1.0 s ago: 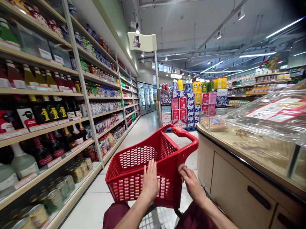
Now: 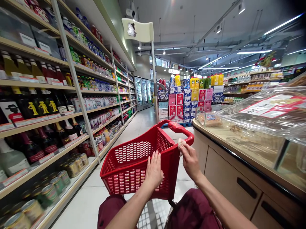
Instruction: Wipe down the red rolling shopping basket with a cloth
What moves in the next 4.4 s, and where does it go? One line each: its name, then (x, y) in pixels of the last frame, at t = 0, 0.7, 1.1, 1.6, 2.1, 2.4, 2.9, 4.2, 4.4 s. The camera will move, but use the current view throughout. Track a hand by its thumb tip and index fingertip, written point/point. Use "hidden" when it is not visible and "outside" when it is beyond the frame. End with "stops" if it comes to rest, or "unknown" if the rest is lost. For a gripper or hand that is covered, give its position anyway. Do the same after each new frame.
white cloth: (181, 144) (179, 153) (165, 145) (182, 134) (168, 144) (174, 141) (162, 153) (117, 167) (126, 166)
left hand: (158, 174)/(159, 156) (156, 174)/(158, 156) (151, 175)/(155, 157) (148, 177)/(150, 160) (150, 178)/(149, 161) (146, 178)/(145, 161) (159, 161)/(160, 150) (113, 179)/(117, 166) (117, 179)/(123, 166)
right hand: (184, 162)/(178, 154) (185, 162)/(179, 155) (174, 148)/(167, 144) (177, 144)/(172, 139) (172, 149)/(167, 143) (172, 148)/(170, 142) (160, 153)/(162, 143) (155, 161)/(155, 157) (156, 162)/(155, 157)

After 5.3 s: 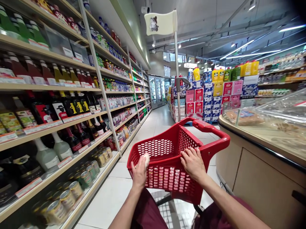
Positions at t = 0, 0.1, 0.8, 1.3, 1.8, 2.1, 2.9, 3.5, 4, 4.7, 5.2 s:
white cloth: (147, 160) (144, 160) (160, 158) (153, 158) (146, 159) (166, 156) (153, 164) (162, 160) (169, 154) (203, 142) (197, 142)
left hand: (143, 169)/(147, 156) (144, 168)/(148, 156) (153, 166)/(157, 156) (150, 166)/(153, 155) (145, 167)/(148, 156) (159, 165)/(164, 155) (149, 175)/(147, 161) (157, 177)/(155, 161) (157, 176)/(155, 160) (159, 176)/(157, 159) (165, 176)/(163, 160)
right hand: (181, 157)/(179, 152) (177, 159)/(174, 154) (173, 164)/(170, 156) (177, 164)/(172, 156) (178, 165)/(173, 156) (175, 167)/(171, 158) (153, 164)/(152, 161) (162, 163)/(162, 160) (177, 157)/(171, 152) (199, 149)/(193, 141) (197, 151)/(190, 143)

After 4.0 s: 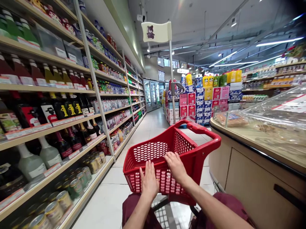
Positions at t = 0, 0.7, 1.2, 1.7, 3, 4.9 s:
white cloth: (167, 156) (198, 144) (193, 144) (192, 145) hidden (134, 183)
left hand: (155, 179)/(153, 163) (157, 179)/(155, 162) (163, 179)/(161, 162) (166, 175)/(166, 160) unknown
right hand: (175, 159)/(168, 154) (195, 150)/(189, 143) (193, 152)/(187, 145) (200, 149)/(193, 142) (199, 178)/(192, 169) (141, 186)/(132, 178)

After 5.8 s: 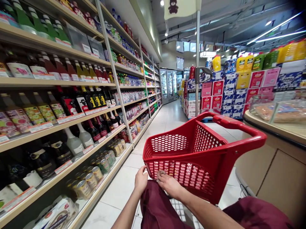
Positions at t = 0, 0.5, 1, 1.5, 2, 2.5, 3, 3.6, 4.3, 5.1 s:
white cloth: (161, 174) (164, 158) (182, 162) (196, 165) (213, 142) (224, 163) (214, 143) (241, 133) (215, 143) (198, 148)
left hand: (145, 173)/(147, 165) (152, 171)/(154, 160) (167, 170)/(170, 156) (178, 168)/(182, 154) (192, 166)/(195, 151) (197, 167)/(202, 152) (189, 167)/(192, 151) (185, 169)/(184, 152) (181, 168)/(182, 152) (173, 168)/(174, 153)
right hand: (156, 177)/(153, 175) (170, 172)/(164, 167) (185, 171)/(178, 166) (200, 171)/(192, 164) (221, 165)/(212, 158) (235, 167)/(223, 161) (226, 148)/(214, 145) (241, 142)/(228, 134) (225, 151)/(213, 144) (208, 152)/(198, 146)

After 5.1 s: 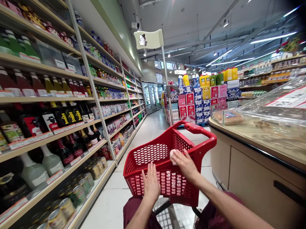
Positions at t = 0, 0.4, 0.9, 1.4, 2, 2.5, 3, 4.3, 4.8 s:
white cloth: (173, 156) (170, 159) (175, 155) (171, 158) (154, 167) (152, 173) (146, 173) (157, 168) (157, 165)
left hand: (153, 181)/(154, 165) (150, 184)/(152, 166) (147, 184)/(147, 167) (134, 188)/(134, 172) (130, 191)/(129, 174) (150, 176)/(150, 164) (139, 178)/(143, 167) (149, 175)/(153, 164) (156, 170)/(159, 159)
right hand: (181, 159)/(173, 155) (179, 162)/(170, 158) (179, 162)/(170, 156) (174, 164)/(165, 158) (158, 170)/(152, 165) (162, 176)/(154, 164) (172, 168)/(166, 161) (183, 162)/(178, 156) (188, 160)/(182, 152)

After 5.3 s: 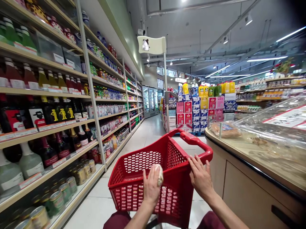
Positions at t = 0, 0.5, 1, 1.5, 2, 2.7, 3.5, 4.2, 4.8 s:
white cloth: (159, 174) (179, 166) (165, 171) (152, 179) (136, 186) (110, 189) (139, 177) (173, 172) (174, 169)
left hand: (156, 178)/(161, 166) (176, 170)/(180, 159) (166, 175)/(169, 165) (152, 188)/(154, 178) (130, 195)/(133, 183) (112, 197)/(115, 182) (138, 183)/(143, 170) (164, 178)/(170, 167) (178, 172)/(180, 162)
right hand: (192, 171)/(186, 160) (210, 168)/(205, 154) (204, 171)/(198, 157) (179, 179)/(171, 167) (165, 183)/(158, 172) (168, 183)/(162, 171) (182, 174)/(176, 163) (191, 171)/(185, 160) (203, 171)/(197, 158)

